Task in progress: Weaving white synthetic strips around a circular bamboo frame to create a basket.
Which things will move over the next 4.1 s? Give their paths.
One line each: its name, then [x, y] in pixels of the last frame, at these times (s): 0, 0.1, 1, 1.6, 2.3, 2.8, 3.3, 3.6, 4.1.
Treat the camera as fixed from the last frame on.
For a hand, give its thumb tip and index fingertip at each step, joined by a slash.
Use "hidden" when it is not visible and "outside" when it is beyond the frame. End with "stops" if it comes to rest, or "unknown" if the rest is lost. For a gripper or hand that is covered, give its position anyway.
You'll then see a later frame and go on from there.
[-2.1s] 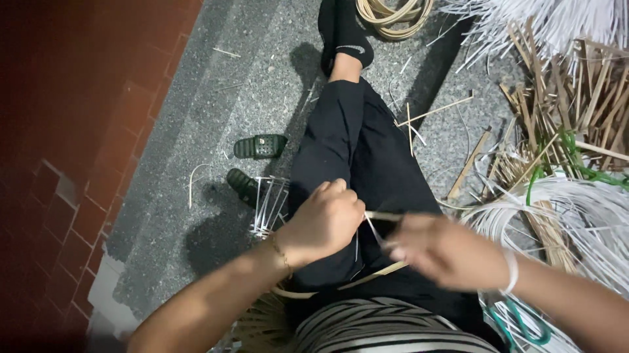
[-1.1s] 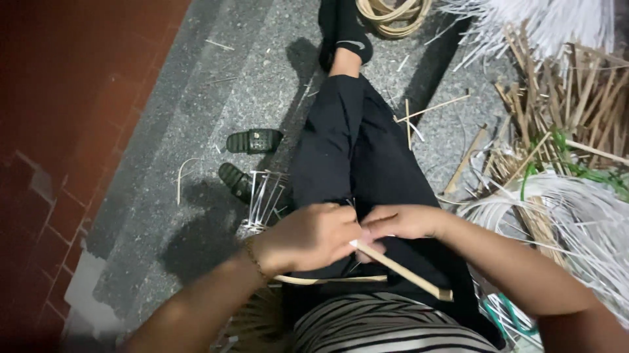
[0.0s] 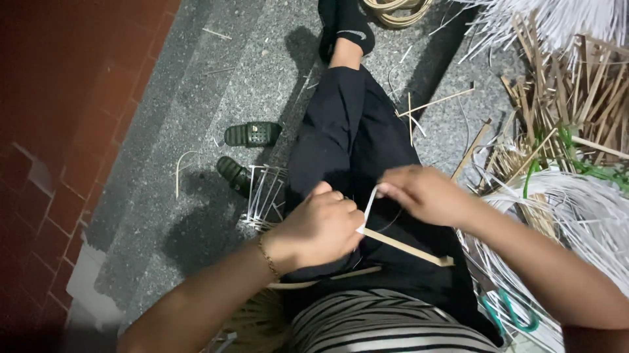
U-shaped bamboo frame with crossbar: [375, 235] [361, 222] [367, 225] [377, 231] [370, 234] [362, 226] [382, 270] [366, 232] [369, 226]
white synthetic strip: [370, 208] [377, 224] [375, 214] [367, 251] [371, 212] [378, 230] [387, 259] [372, 238] [365, 245]
left hand: [359, 235]/[352, 231] [353, 225]/[345, 226] [356, 225]/[347, 226] [364, 227]/[354, 228] [361, 235]/[348, 234] [358, 231]/[347, 229] [372, 275]/[372, 260] [355, 236]/[347, 236] [356, 229]/[351, 228]
right hand: [383, 201]/[386, 202] [392, 227]/[384, 223] [403, 219]/[392, 216] [377, 279]/[360, 275] [391, 201]/[392, 208] [401, 243]/[390, 238] [393, 261]/[376, 259] [384, 249]/[390, 245] [388, 274]/[377, 270]

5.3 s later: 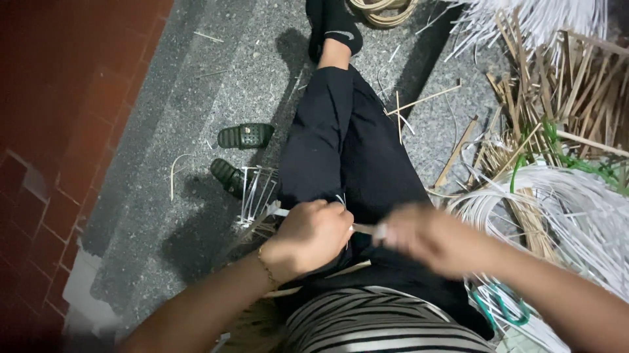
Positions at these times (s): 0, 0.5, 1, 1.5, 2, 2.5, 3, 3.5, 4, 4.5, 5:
U-shaped bamboo frame with crossbar: [358, 228] [368, 262] [373, 249] [370, 250] [369, 252] [362, 239] [369, 236] [377, 248] [378, 256] [374, 255] [364, 241]
white synthetic strip: [374, 231] [361, 256] [364, 252] [369, 229] [369, 226] [376, 239] [365, 255] [371, 258] [386, 247] [395, 253] [373, 253]
left hand: [352, 232]/[345, 230] [361, 268]/[351, 257] [362, 247]/[361, 241] [365, 255]/[358, 249] [362, 255]/[355, 248] [356, 245]/[349, 240] [360, 242]/[353, 239] [367, 249]/[364, 245] [374, 260]/[368, 256] [370, 264]/[368, 256] [365, 255]/[359, 243]
right hand: [390, 239]/[380, 239] [369, 239]/[363, 250] [368, 260]/[379, 270] [379, 228]/[374, 228] [382, 222]/[375, 225] [387, 245]/[384, 250] [386, 287]/[368, 287] [377, 280]/[371, 286] [385, 252]/[371, 250] [382, 243]/[369, 240] [384, 277]/[386, 277]

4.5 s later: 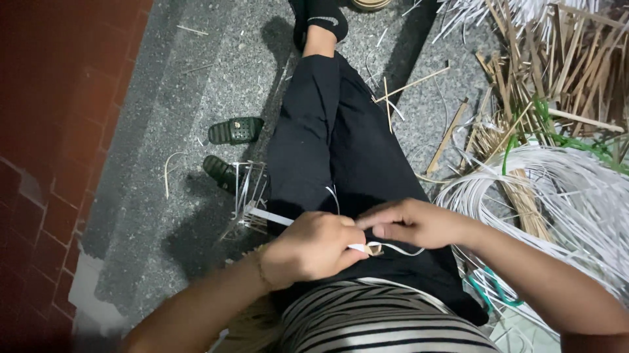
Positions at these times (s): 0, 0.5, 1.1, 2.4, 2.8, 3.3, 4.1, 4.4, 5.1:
U-shaped bamboo frame with crossbar: [366, 249] [357, 235] [355, 227] [309, 275] [264, 219] [290, 273] [267, 217] [263, 222] [265, 213]
white synthetic strip: [388, 245] [364, 247] [365, 228] [318, 161] [297, 171] [347, 178] [342, 170] [338, 207] [347, 204]
left hand: [363, 259]/[360, 251] [358, 249]/[351, 238] [363, 228]/[358, 224] [319, 196]/[324, 190] [326, 202]/[323, 198] [334, 210]/[340, 220] [340, 210]/[339, 206] [334, 199]/[335, 194] [348, 207]/[339, 205]
right hand: [375, 236]/[363, 234] [376, 270]/[379, 271] [374, 239]/[370, 244] [339, 210]/[328, 187] [343, 214]/[344, 212] [358, 210]/[344, 203] [340, 181]/[348, 188] [337, 225]/[344, 219] [368, 184]/[367, 210]

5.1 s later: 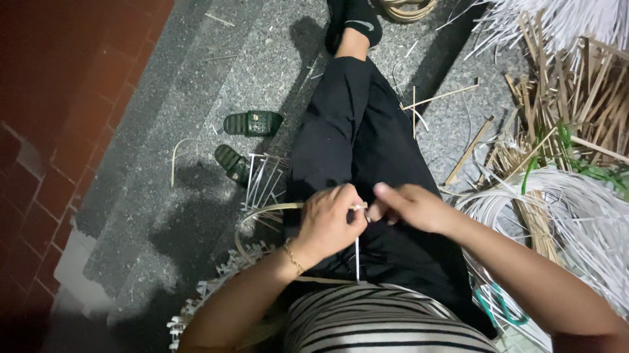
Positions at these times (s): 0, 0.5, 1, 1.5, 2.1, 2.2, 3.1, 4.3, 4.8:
U-shaped bamboo frame with crossbar: [280, 207] [278, 214] [275, 219] [276, 220] [275, 228] [274, 227] [273, 225] [276, 219] [278, 218]
white synthetic strip: [360, 208] [371, 187] [369, 201] [362, 223] [371, 220] [371, 217] [368, 222] [367, 215] [365, 218]
left hand: [363, 209]/[354, 206] [361, 209]/[358, 202] [358, 214]/[356, 210] [362, 224]/[354, 219] [364, 236]/[357, 232] [365, 236]/[358, 232] [357, 215]/[362, 213] [366, 222]/[356, 215] [362, 224]/[356, 217]
right hand: [381, 190]/[376, 216] [374, 194]/[376, 196] [375, 214]/[380, 213] [376, 238]/[368, 240] [379, 213]/[372, 221] [384, 211]/[368, 219] [392, 232]/[382, 219] [379, 222]/[371, 209] [376, 221]/[369, 215]

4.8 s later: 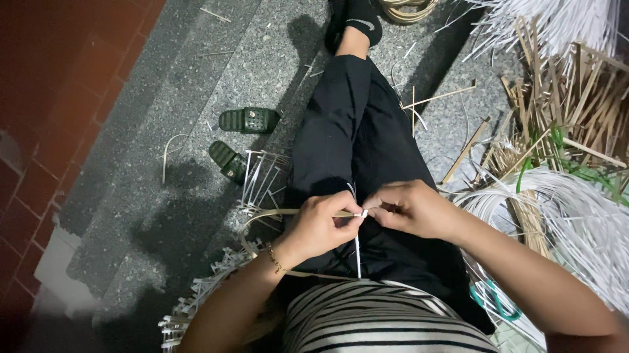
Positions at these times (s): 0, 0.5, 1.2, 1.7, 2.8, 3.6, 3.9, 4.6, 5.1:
U-shaped bamboo frame with crossbar: [277, 212] [270, 217] [294, 274] [294, 276] [291, 277] [289, 278] [286, 277] [351, 262] [333, 261]
white synthetic strip: [365, 213] [356, 213] [353, 200] [350, 199] [343, 198] [333, 199] [332, 199] [340, 145] [323, 148]
left hand: [361, 219]/[355, 212] [354, 212]/[358, 197] [347, 200]/[354, 194] [341, 198]/[346, 192] [344, 202]/[342, 192] [328, 197]/[336, 197] [332, 200]/[335, 195] [256, 143]/[283, 132] [271, 163]/[276, 147]
right hand: [375, 216]/[369, 210] [380, 216]/[365, 206] [354, 202]/[350, 201] [355, 197]/[346, 180] [345, 205]/[349, 207] [337, 202]/[332, 198] [334, 202]/[335, 207] [411, 163]/[380, 171] [397, 164]/[377, 180]

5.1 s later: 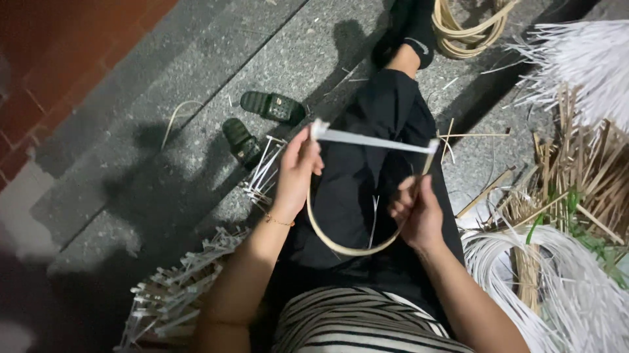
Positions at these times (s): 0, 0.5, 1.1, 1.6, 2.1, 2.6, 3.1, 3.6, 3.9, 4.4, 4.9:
U-shaped bamboo frame with crossbar: [359, 252] [273, 170] [304, 153] stops
white synthetic strip: [371, 141] [249, 140] [287, 146] stops
curved bamboo strip: hidden hidden hidden [489, 226] [386, 276] [376, 263] [393, 249] [371, 244] [335, 189] [332, 192] [371, 188]
short bamboo stick with bent ends: [475, 134] [475, 134] [475, 134] [529, 161] [562, 190] [500, 182] [587, 199] [457, 235] [454, 233] [447, 238] [475, 235]
short bamboo stick: [446, 140] [446, 140] [442, 149] [502, 185] [470, 207] stops
left hand: [308, 142]/[315, 128] [256, 186]/[252, 182] [307, 188]/[302, 182] [370, 197]/[368, 186] [387, 134]/[388, 124] [392, 158]/[390, 147] [415, 159]/[420, 151] [434, 195]/[449, 184] [441, 207]/[445, 201] [438, 206]/[443, 203] [436, 198]/[436, 196]
right hand: [431, 177]/[406, 188] [445, 181]/[437, 170] [441, 178]/[448, 178] [512, 208]/[518, 199] [444, 262]/[440, 247] [512, 167]/[522, 168] [586, 206]/[577, 200] [452, 224]/[438, 231] [427, 224]/[415, 226] [416, 224]/[409, 230] [475, 246]/[470, 242]

